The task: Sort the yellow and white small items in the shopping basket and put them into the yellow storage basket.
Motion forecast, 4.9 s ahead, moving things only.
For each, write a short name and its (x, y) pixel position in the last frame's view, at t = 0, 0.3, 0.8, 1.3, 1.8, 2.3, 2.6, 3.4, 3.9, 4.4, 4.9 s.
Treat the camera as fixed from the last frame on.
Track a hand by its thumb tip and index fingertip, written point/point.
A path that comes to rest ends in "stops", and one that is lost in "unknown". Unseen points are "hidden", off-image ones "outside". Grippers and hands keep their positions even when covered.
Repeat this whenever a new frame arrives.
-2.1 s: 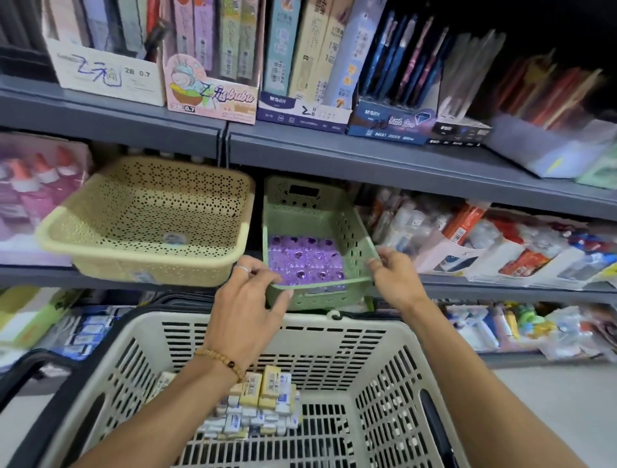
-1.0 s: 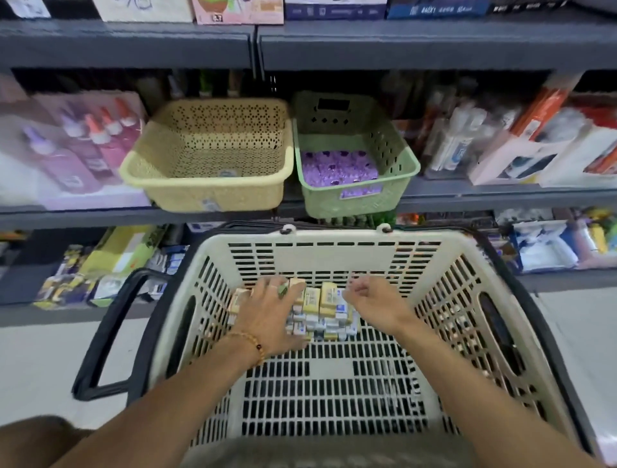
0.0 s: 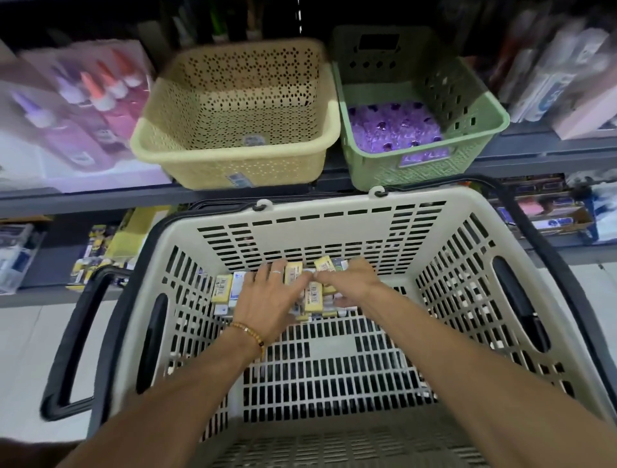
bunch of green, yellow and white erasers: hidden (280, 282) (263, 262) (159, 231) (125, 218) (65, 141) (77, 146) (66, 145) (71, 141) (71, 141) (66, 139)
small bunch of mixed erasers: (326, 275) (330, 276) (339, 258) (203, 143) (197, 154) (225, 113) (244, 136) (208, 159) (226, 144) (222, 141) (240, 149)
left hand: (298, 320)/(305, 274) (273, 298)/(295, 270) (283, 284)/(282, 249) (182, 217)/(152, 190) (138, 202)/(113, 171) (83, 124)/(43, 97) (98, 131)/(57, 102) (92, 129)/(44, 100) (96, 124)/(46, 100) (93, 120)/(45, 98) (90, 117)/(38, 94)
right hand: (314, 276)/(328, 275) (313, 274)/(333, 268) (318, 253)/(327, 249) (174, 159)/(190, 142) (189, 183)/(197, 168) (213, 131)/(220, 126) (240, 128)/(237, 123) (203, 160)/(194, 162) (203, 137)/(198, 134) (193, 133)/(200, 140) (221, 127)/(221, 128)

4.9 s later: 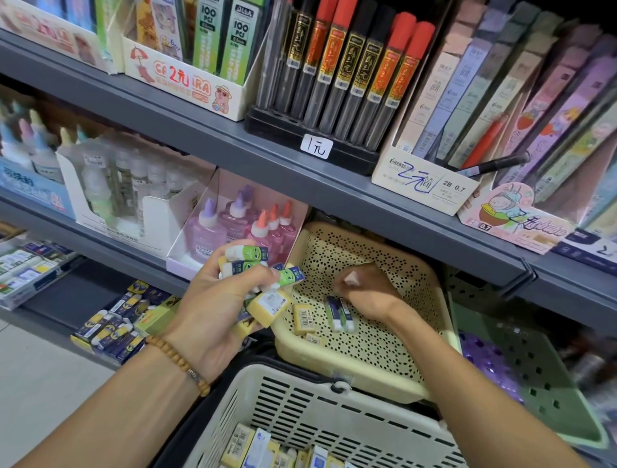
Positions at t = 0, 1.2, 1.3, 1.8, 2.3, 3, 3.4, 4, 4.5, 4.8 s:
small bunch of mixed erasers: (339, 313) (327, 311) (328, 314) (325, 315) (327, 316) (302, 306) stops
right hand: (333, 287)/(331, 287) (317, 299)/(321, 298) (314, 302)/(316, 295) (324, 303)/(327, 303) (326, 312)/(331, 301) (310, 292)/(309, 292) (329, 271)/(329, 269) (313, 283)/(312, 269) (289, 314)/(298, 283) (292, 312)/(300, 287)

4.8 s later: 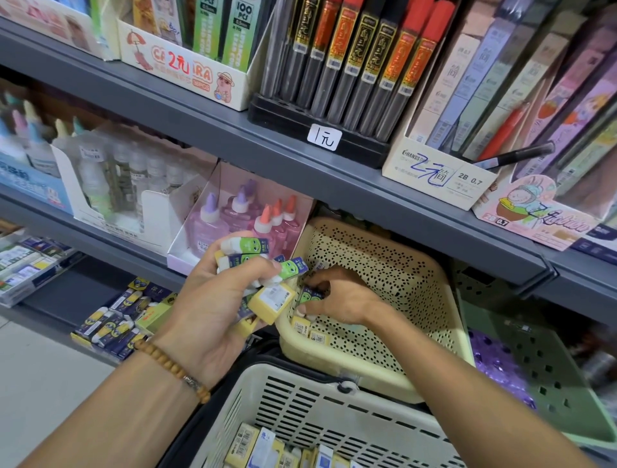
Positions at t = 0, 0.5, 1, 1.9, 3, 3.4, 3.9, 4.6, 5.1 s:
bunch of green, yellow and white erasers: (259, 277) (264, 277) (293, 291) (273, 282) (276, 285) (269, 287) (273, 282) (283, 296) (287, 301)
green and navy eraser: hidden hidden (319, 287) (344, 312) (337, 313) stops
yellow eraser: hidden hidden (319, 323) (296, 313) (306, 319) (357, 341) (337, 342) stops
green and navy eraser: hidden hidden hidden hidden hidden (276, 315) (291, 304) (371, 313) (343, 317)
left hand: (284, 270)/(265, 237) (289, 277)/(274, 238) (327, 320)/(312, 249) (304, 309)/(297, 243) (320, 309)/(296, 241) (290, 279)/(283, 250) (292, 270)/(279, 237) (293, 259)/(293, 250) (301, 257)/(316, 253)
right hand: (296, 310)/(304, 284) (323, 261)/(316, 267) (320, 275)/(313, 276) (340, 302)/(343, 303) (305, 296)/(311, 290) (363, 331)/(359, 332) (323, 278)/(324, 286) (369, 309)/(375, 293) (351, 303)/(344, 299)

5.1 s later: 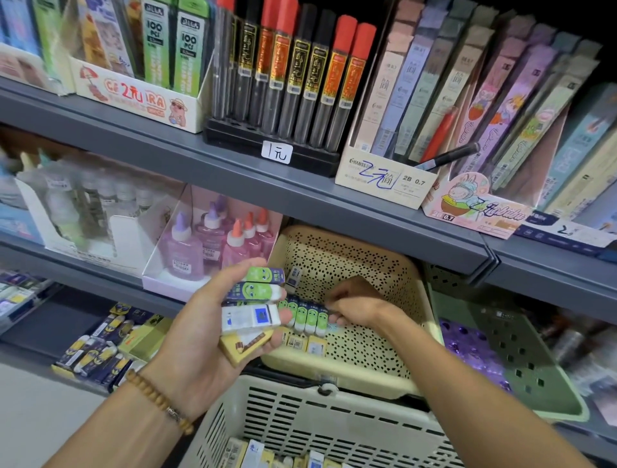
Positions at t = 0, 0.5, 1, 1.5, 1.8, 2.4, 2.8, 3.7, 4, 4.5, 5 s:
bunch of green, yellow and white erasers: (252, 311) (259, 319) (264, 319) (265, 320) (263, 322) (267, 319) (262, 320) (262, 316) (267, 316) (261, 323) (250, 320)
green and navy eraser: (262, 275) (294, 266) (332, 325) stops
green and navy eraser: hidden hidden hidden (272, 296) (284, 298) (353, 316) (344, 325) stops
yellow eraser: hidden hidden hidden hidden hidden (260, 285) (261, 285) (346, 348) (336, 351) stops
white and blue eraser: hidden hidden hidden hidden hidden (272, 329) (267, 329) (264, 310) (274, 314) (307, 282) (306, 285)
left hand: (259, 267)/(279, 262) (272, 281)/(280, 264) (271, 280)/(282, 269) (264, 274)/(283, 266) (276, 281)/(283, 268) (267, 277)/(284, 280) (267, 277)/(283, 285) (264, 288)/(273, 292) (270, 280)/(278, 282) (275, 281)/(283, 279) (260, 281)/(275, 283)
right hand: (329, 307)/(322, 303) (307, 262)/(300, 261) (338, 315)/(337, 324) (322, 296)/(327, 299) (271, 309)/(274, 299) (350, 323)/(350, 304) (344, 323)/(350, 313) (346, 341)/(345, 346) (337, 346)/(337, 350) (315, 279)/(313, 278) (313, 281)/(307, 280)

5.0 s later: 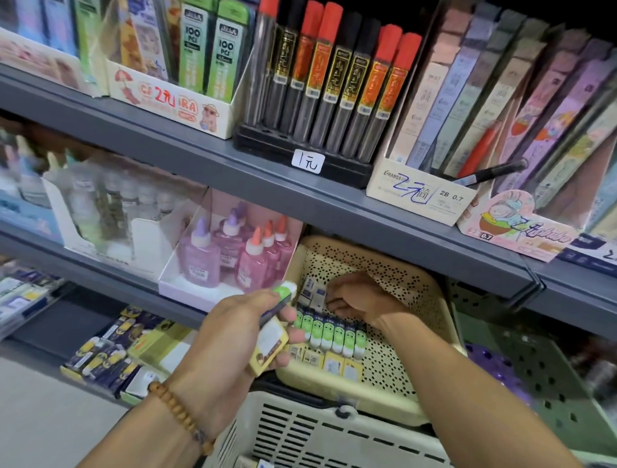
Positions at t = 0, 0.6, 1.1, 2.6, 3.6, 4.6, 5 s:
bunch of green, yellow and white erasers: (271, 334) (278, 319) (287, 330) hidden hidden hidden hidden
green and navy eraser: (277, 300) (289, 304) (382, 316) (373, 349) stops
yellow eraser: hidden hidden (285, 338) (393, 373) (376, 380) hidden hidden
left hand: (283, 293)/(298, 296) (304, 306)/(301, 306) (289, 328)/(296, 300) (377, 387)/(359, 365) (369, 384)/(351, 371) outside outside
right hand: (330, 293)/(323, 292) (304, 314)/(289, 295) (376, 316)/(372, 310) (391, 355)/(386, 356) (367, 354)/(378, 358) (462, 450)/(457, 447) outside

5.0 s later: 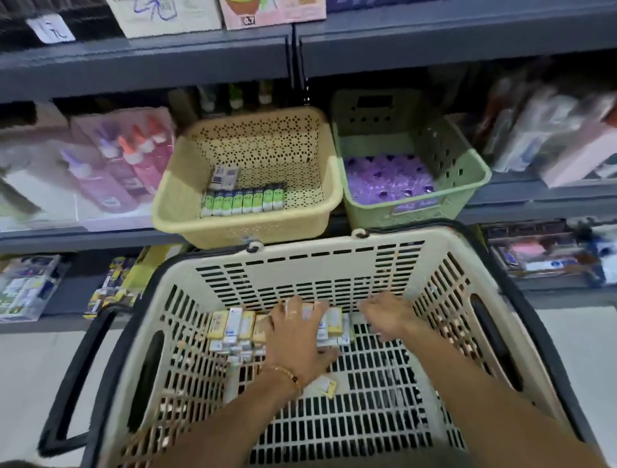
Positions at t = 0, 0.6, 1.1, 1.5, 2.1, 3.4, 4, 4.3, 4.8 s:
bunch of white and green erasers: hidden (303, 319) (305, 319) (301, 319) (288, 313) (125, 181) (118, 182) (128, 182) (124, 184)
bunch of yellow and white erasers: hidden (336, 323) (337, 324) (355, 321) (354, 272) (219, 205) (219, 205) (235, 214) (191, 198)
left hand: (338, 348)/(326, 301) (307, 352)/(330, 319) (306, 345)/(323, 317) (305, 350)/(316, 315) (300, 329)/(299, 296) (141, 182)/(113, 157) (131, 183)/(108, 159) (143, 183)/(116, 158) (152, 186)/(132, 156)
right hand: (358, 301)/(360, 312) (336, 314)/(339, 321) (322, 320)/(328, 324) (352, 305)/(342, 314) (347, 255)/(329, 257) (257, 157)/(243, 153) (222, 198)/(230, 199) (249, 212)/(246, 212) (160, 166)/(158, 173)

